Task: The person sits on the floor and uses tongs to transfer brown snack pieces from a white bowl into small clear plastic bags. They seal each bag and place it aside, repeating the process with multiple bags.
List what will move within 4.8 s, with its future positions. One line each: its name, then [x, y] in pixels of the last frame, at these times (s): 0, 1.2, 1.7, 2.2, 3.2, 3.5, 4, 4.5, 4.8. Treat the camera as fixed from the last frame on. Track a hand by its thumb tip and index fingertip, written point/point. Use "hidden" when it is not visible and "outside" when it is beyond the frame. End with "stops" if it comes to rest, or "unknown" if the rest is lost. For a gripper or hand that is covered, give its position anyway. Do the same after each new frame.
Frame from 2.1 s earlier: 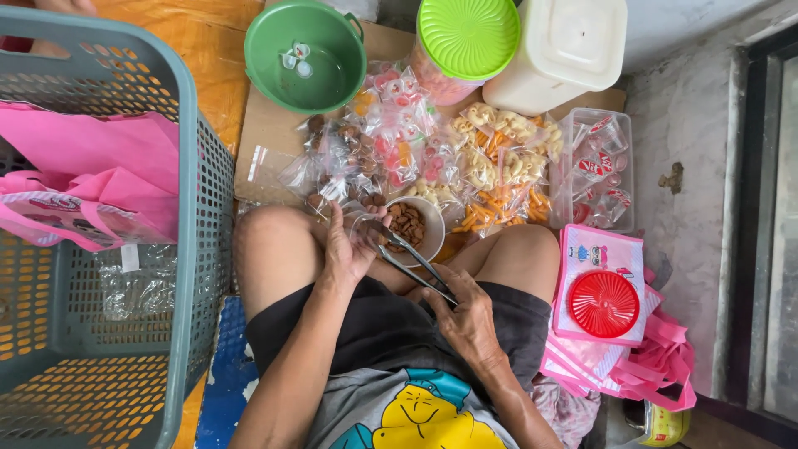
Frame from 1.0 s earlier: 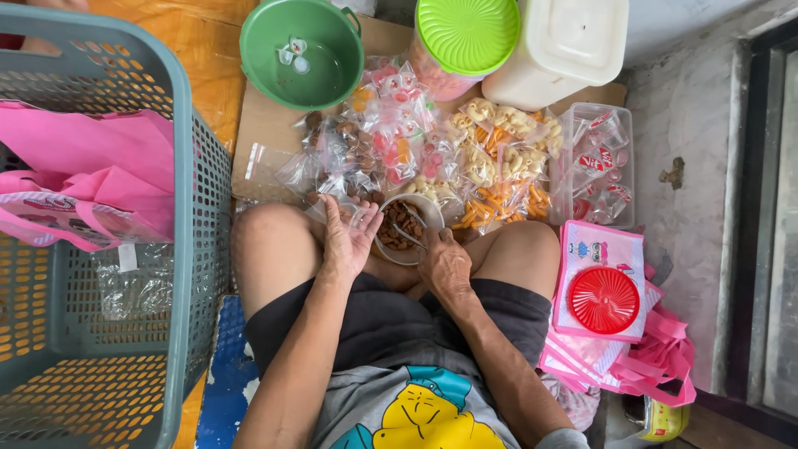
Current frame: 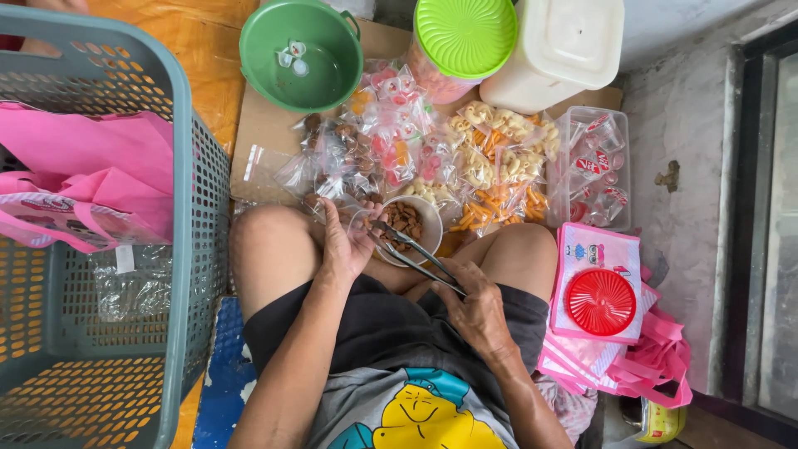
metal tongs: [418, 258] [418, 239] [417, 239] [437, 247] [424, 253] hidden hidden hidden hidden
small clear plastic bag: [357, 222] [364, 217] [365, 217] [360, 216] [360, 217] [385, 225] [416, 255] [409, 263] [404, 262]
left hand: [321, 200]/[362, 203] [346, 194]/[363, 195] [347, 194]/[364, 197] [333, 193]/[359, 197] [381, 217]/[381, 197] [410, 221]/[405, 202] [421, 262]/[423, 251] [413, 247]/[416, 246] [416, 255]/[409, 241]
right hand: [434, 282]/[439, 258] [435, 256]/[430, 247] [433, 257]/[431, 249] [461, 277]/[459, 250] [420, 276]/[450, 227] [414, 246]/[414, 250] [432, 248]/[434, 243] [427, 253]/[432, 238] [426, 254]/[434, 239]

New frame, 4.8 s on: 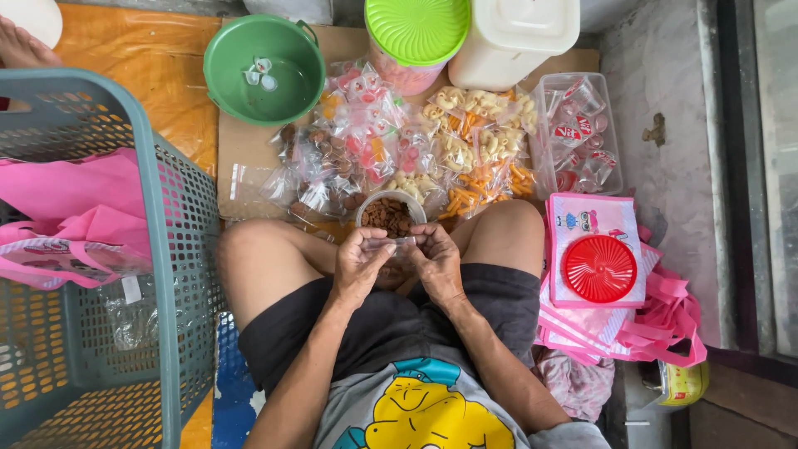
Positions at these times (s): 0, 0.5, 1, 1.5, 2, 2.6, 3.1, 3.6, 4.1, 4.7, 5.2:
small clear plastic bag: [391, 256] [390, 254] [390, 250] [395, 251] [398, 253] [334, 177] [343, 184] hidden hidden hidden hidden
small clear plastic bag: [254, 185] [254, 185] [254, 185] [254, 185] [254, 185] [254, 185] [254, 185] [252, 187] [265, 181] [371, 221] [403, 265]
left hand: [394, 247]/[386, 234] [394, 253]/[381, 239] [382, 250]/[366, 235] [376, 246]/[364, 237] [388, 254]/[379, 242] [316, 165]/[309, 163] [279, 184]/[266, 186] [285, 199]/[280, 194] [279, 188]/[276, 195] [354, 222]/[351, 213] [383, 238]/[387, 243]
right hand: [405, 244]/[412, 229] [397, 253]/[405, 232] [407, 250]/[416, 232] [418, 246]/[426, 234] [404, 260]/[407, 244] [464, 240]/[470, 231] [461, 236]/[466, 228] [454, 237]/[458, 231] [448, 239]/[454, 236] [419, 227]/[405, 226] [406, 251]/[412, 235]

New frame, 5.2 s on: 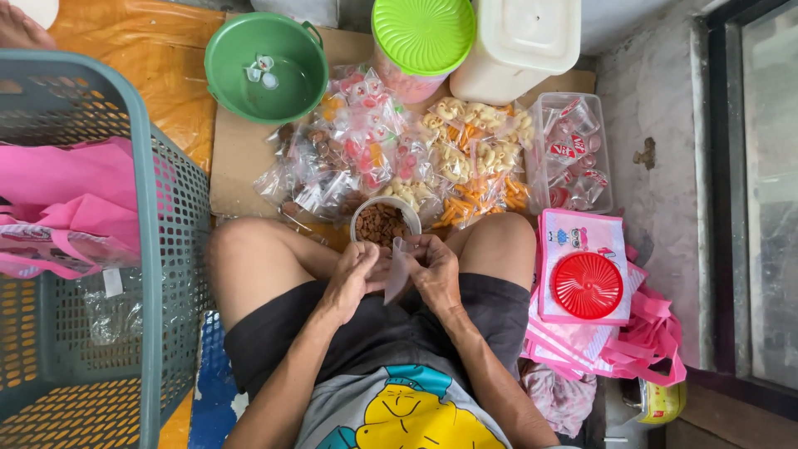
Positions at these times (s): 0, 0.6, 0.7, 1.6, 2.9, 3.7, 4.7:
small clear plastic bag: [397, 271] [395, 256] [392, 257] [388, 268] [384, 259] [368, 247] [323, 232]
left hand: [378, 243]/[380, 248] [401, 280]/[381, 263] [398, 279]/[383, 264] [397, 283]/[389, 260] [376, 273]/[378, 261] [389, 265]/[379, 251] [333, 215]/[330, 214]
right hand: [400, 257]/[406, 241] [397, 264]/[396, 269] [391, 264]/[391, 271] [397, 265]/[393, 270] [380, 271]/[390, 279] [382, 263]/[394, 265] [386, 272]/[403, 247]

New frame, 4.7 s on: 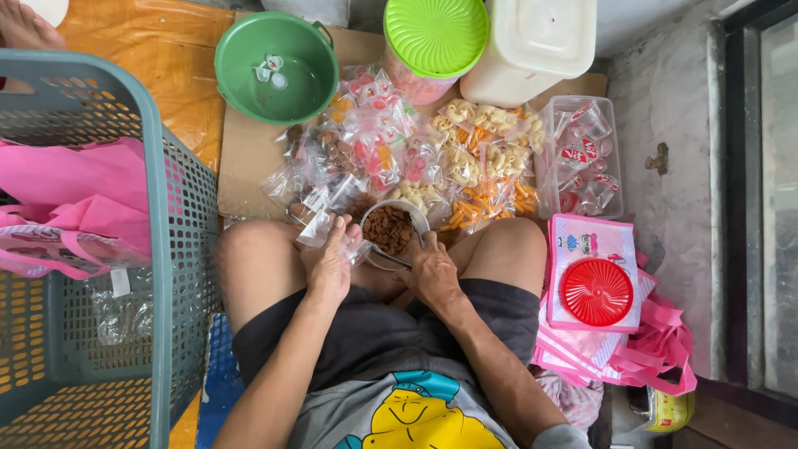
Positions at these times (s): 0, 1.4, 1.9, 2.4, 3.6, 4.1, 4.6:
metal tongs: [403, 254] [414, 245] [411, 250] [410, 252] [430, 255] [429, 249] [439, 248]
small clear plastic bag: [333, 236] [349, 239] [350, 239] [348, 236] [351, 219] [370, 228] [363, 229]
left hand: [343, 218]/[338, 217] [347, 215]/[354, 220] [347, 215]/[353, 219] [339, 215]/[348, 217] [327, 192]/[346, 206] [359, 202]/[370, 211] [345, 205]/[360, 210]
right hand: [394, 276]/[412, 251] [418, 256]/[433, 246] [415, 265]/[424, 249] [423, 266]/[426, 251] [446, 272]/[448, 254] [446, 265]/[447, 244] [452, 274]/[457, 248]

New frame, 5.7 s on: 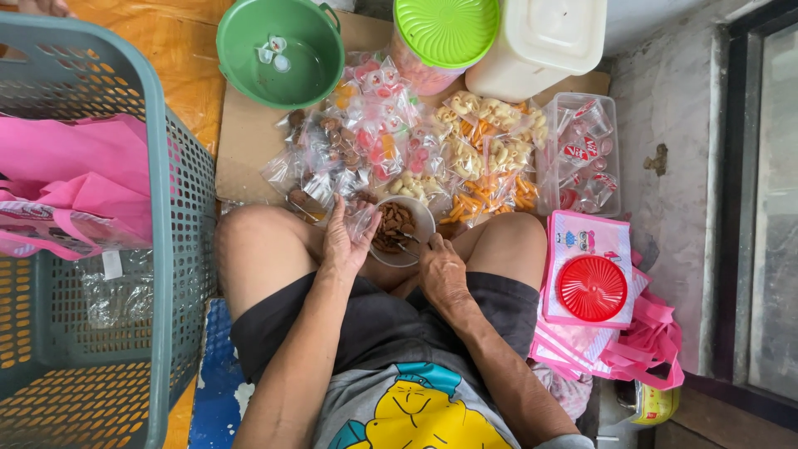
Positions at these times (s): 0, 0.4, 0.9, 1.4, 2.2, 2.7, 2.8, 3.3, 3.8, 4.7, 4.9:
metal tongs: [410, 241] [424, 243] [413, 244] [445, 237] [414, 235] [412, 239] [412, 239] [438, 239] [412, 234] [411, 232] [426, 239]
small clear plastic bag: [358, 218] [354, 214] [354, 222] [366, 215] [354, 217] [353, 217] [354, 217] [351, 215] [355, 217] [373, 213] [377, 213]
left hand: [336, 190]/[355, 201] [329, 191]/[351, 201] [322, 196]/[345, 209] [338, 190]/[360, 196] [326, 191]/[352, 201] [326, 191]/[351, 201] [326, 190]/[351, 201] [320, 190]/[349, 199] [319, 186]/[350, 205] [342, 180]/[371, 200] [346, 179]/[376, 196]
right hand: [426, 260]/[425, 257] [435, 263]/[438, 249] [426, 261]/[431, 247] [455, 260]/[466, 241] [428, 252]/[427, 240] [427, 253]/[425, 240] [428, 255]/[427, 243] [450, 260]/[450, 239] [434, 253]/[429, 246] [436, 255]/[427, 244] [448, 265]/[450, 241]

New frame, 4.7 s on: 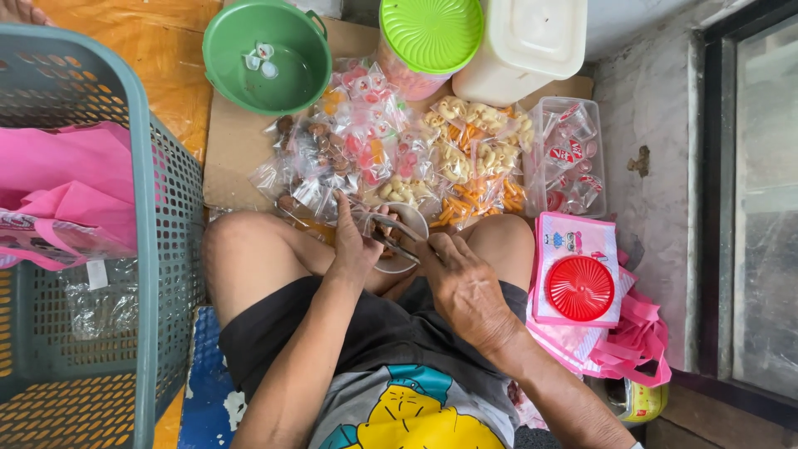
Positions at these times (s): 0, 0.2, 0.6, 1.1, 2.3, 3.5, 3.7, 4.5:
metal tongs: [400, 237] [414, 243] [440, 248] [418, 255] [410, 249] [425, 251] [437, 249] [434, 241]
small clear plastic bag: [363, 218] [367, 218] [362, 221] [352, 224] stops
left hand: [331, 186]/[361, 206] [336, 184]/[365, 201] [363, 204]/[362, 186] [345, 204]/[346, 196] [331, 197]/[342, 199] [321, 196]/[337, 204] [313, 200]/[333, 209] [322, 198]/[343, 204]
right hand: [424, 259]/[416, 249] [436, 268]/[438, 245] [450, 276]/[460, 248] [430, 273]/[432, 257] [424, 264]/[428, 246] [439, 261]/[436, 247] [449, 268]/[452, 248] [444, 268]/[454, 242]

